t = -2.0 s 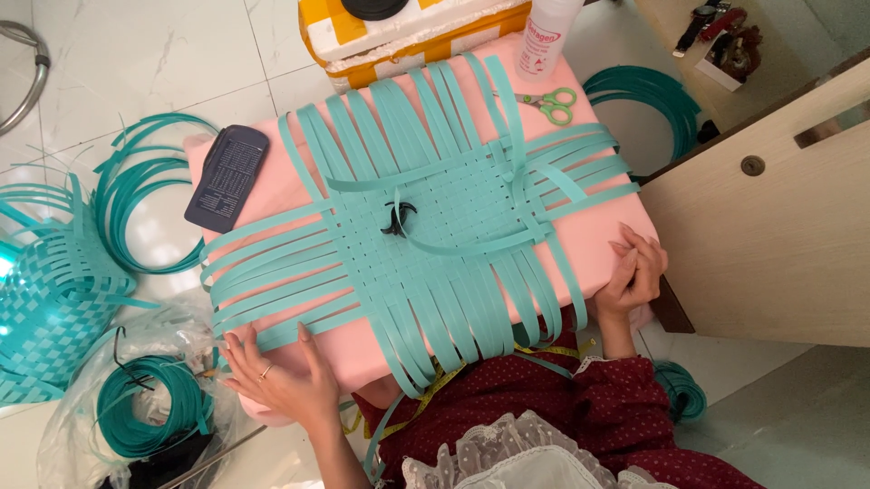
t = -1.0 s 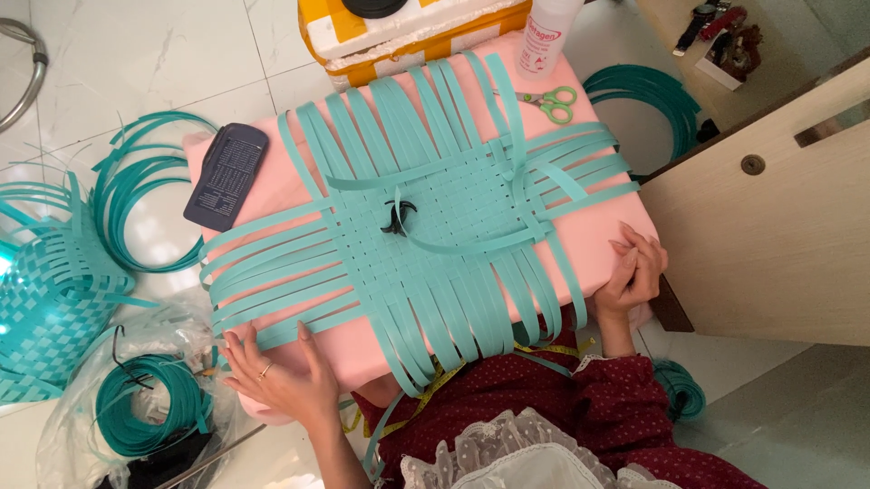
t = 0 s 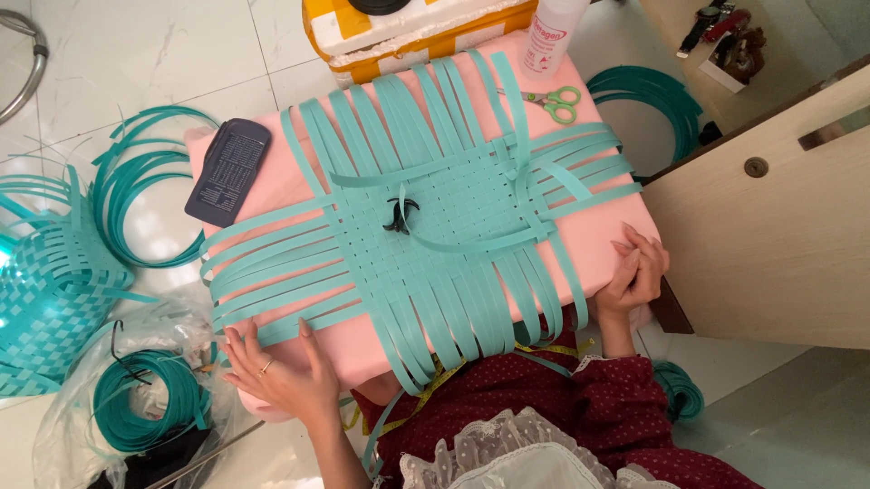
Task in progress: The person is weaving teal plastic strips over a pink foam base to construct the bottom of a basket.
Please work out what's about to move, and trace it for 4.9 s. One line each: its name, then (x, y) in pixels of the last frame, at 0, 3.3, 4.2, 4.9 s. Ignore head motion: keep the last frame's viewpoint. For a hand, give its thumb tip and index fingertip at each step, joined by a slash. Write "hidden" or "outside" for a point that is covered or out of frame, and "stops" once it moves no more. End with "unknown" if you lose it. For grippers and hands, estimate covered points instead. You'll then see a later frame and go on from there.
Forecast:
right hand: (637, 255)/(617, 244) outside/(684, 390) outside/(664, 409) (647, 212)/(632, 227)

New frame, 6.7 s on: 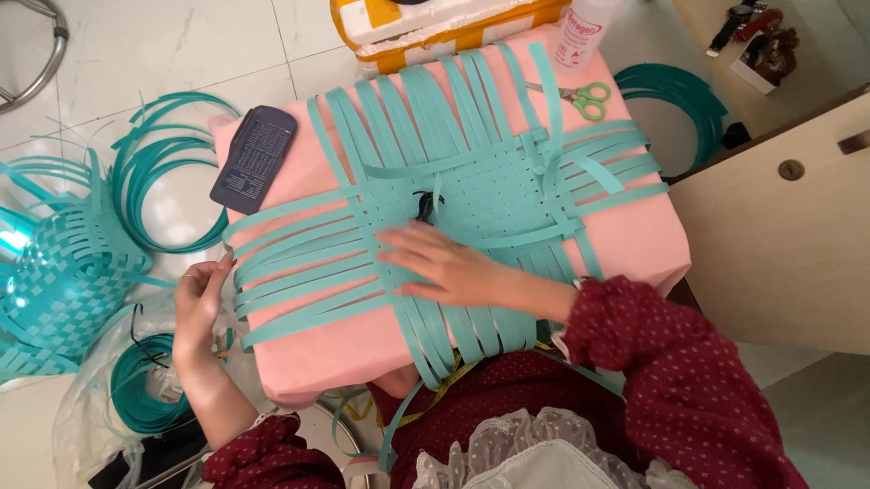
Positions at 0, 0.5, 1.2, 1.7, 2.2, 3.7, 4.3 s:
teal plastic strip: (288, 224) (245, 223) (293, 222) (293, 222) (237, 208) (256, 245) (281, 190)
left hand: (227, 261)/(231, 265) (190, 231)/(160, 239) (195, 206)/(166, 218) (193, 252)/(215, 264) (206, 207)/(167, 202) (199, 267)/(184, 268) (266, 170)/(230, 171)
right hand: (394, 290)/(373, 259) (381, 269)/(364, 216) stops

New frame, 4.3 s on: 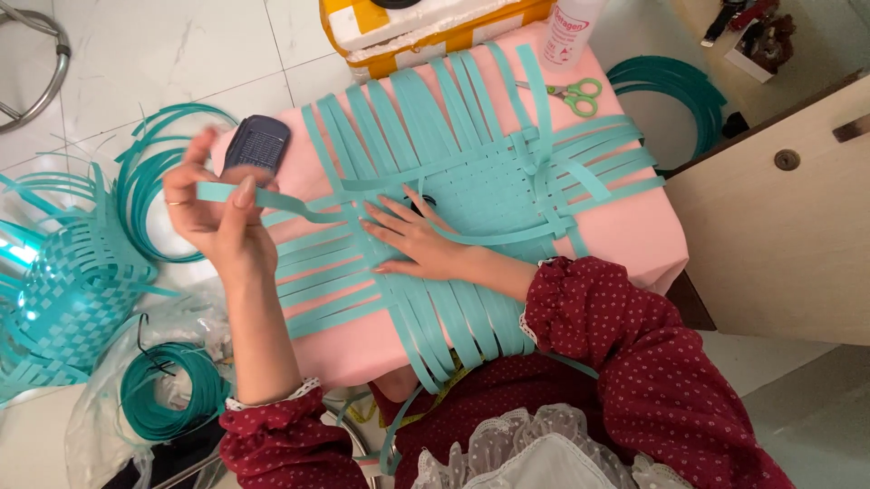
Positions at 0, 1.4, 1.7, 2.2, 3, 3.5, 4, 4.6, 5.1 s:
teal plastic strip: (269, 200) (339, 211) (336, 210) (342, 205) (349, 206) (349, 205) (358, 201) (381, 201) (395, 187)
left hand: (250, 182)/(214, 184) (337, 211)/(333, 210) (332, 210)/(325, 208) (338, 210)/(328, 210) (335, 208)/(331, 210) (353, 206)/(346, 203) (349, 213)/(348, 199) (375, 214)/(359, 178) (404, 233)/(365, 177)
right hand: (376, 270)/(360, 223) (378, 244)/(370, 193) (381, 241)/(371, 199) (378, 241)/(367, 203) (379, 240)/(366, 203) (377, 240)/(366, 202) (381, 231)/(375, 183) (402, 190)/(405, 172) (410, 175)/(404, 168)

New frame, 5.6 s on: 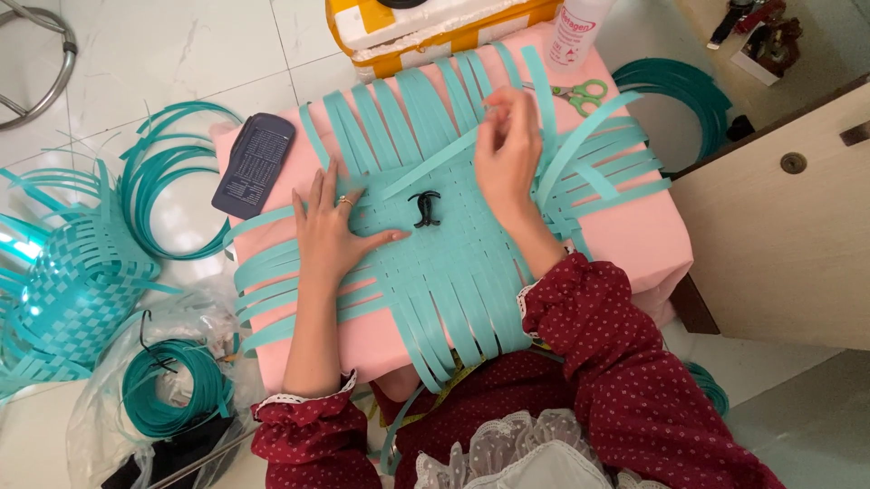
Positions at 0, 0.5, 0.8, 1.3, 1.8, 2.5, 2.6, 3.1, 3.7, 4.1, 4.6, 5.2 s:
teal plastic strip: (435, 162) (439, 156) (386, 194) (383, 199) (402, 192) (405, 192) (405, 193) hidden hidden hidden hidden hidden
teal plastic strip: (317, 143) (317, 143) (317, 143) (317, 143) (317, 143) (317, 143) (317, 143) (317, 143) (332, 118) (336, 128) (333, 123) (308, 100)
left hand: (401, 234)/(360, 193) (404, 234)/(338, 160) (406, 237)/(337, 159) (403, 250)/(326, 160) (405, 260)/(330, 165) (391, 255)/(348, 169) (393, 253)/(344, 162) (358, 207)/(361, 182) (362, 204)/(340, 166) stops
right hand: (498, 117)/(491, 105) (513, 101)/(513, 84) (398, 176)/(394, 166) (389, 193)/(407, 191) (417, 186)/(425, 179) (430, 184)/(435, 180) (431, 183)/(436, 180) (343, 197)/(331, 181) (324, 130)/(332, 90) (337, 115)/(341, 73) (320, 133)/(341, 96) (299, 119)/(298, 90)

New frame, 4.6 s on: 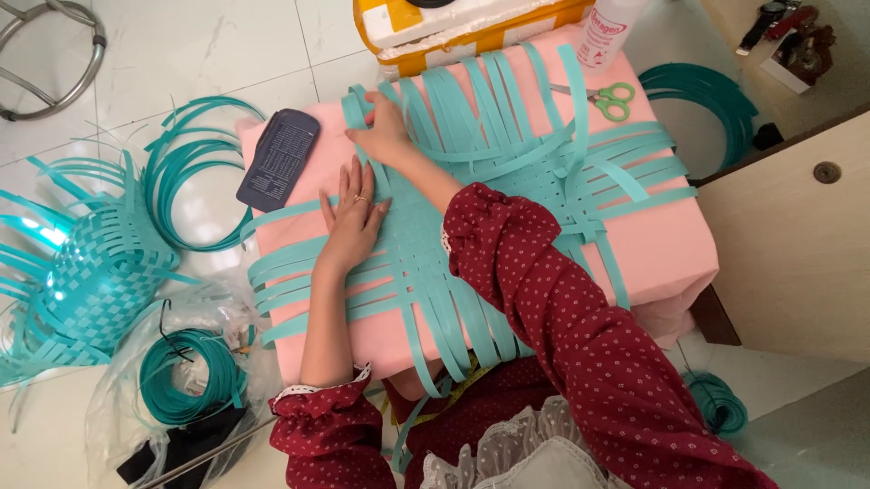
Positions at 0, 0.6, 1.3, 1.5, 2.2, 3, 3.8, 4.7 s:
teal plastic strip: (359, 120) (341, 94) (363, 117) (362, 128) (347, 119) (345, 222) (366, 145) (366, 130)
left hand: (384, 200)/(370, 163) (383, 202)/(368, 164) (379, 205)/(356, 163) (376, 204)/(354, 162) (376, 205)/(356, 163) (379, 218)/(375, 183) (371, 206)/(351, 161) (364, 217)/(353, 167)
right hand: (346, 129)/(367, 93) (332, 114)/(331, 84) (344, 151)/(348, 120) (332, 142)/(353, 89) (324, 96)/(335, 67) (322, 218)/(344, 220) (362, 118)/(356, 118) (358, 109)/(360, 116)

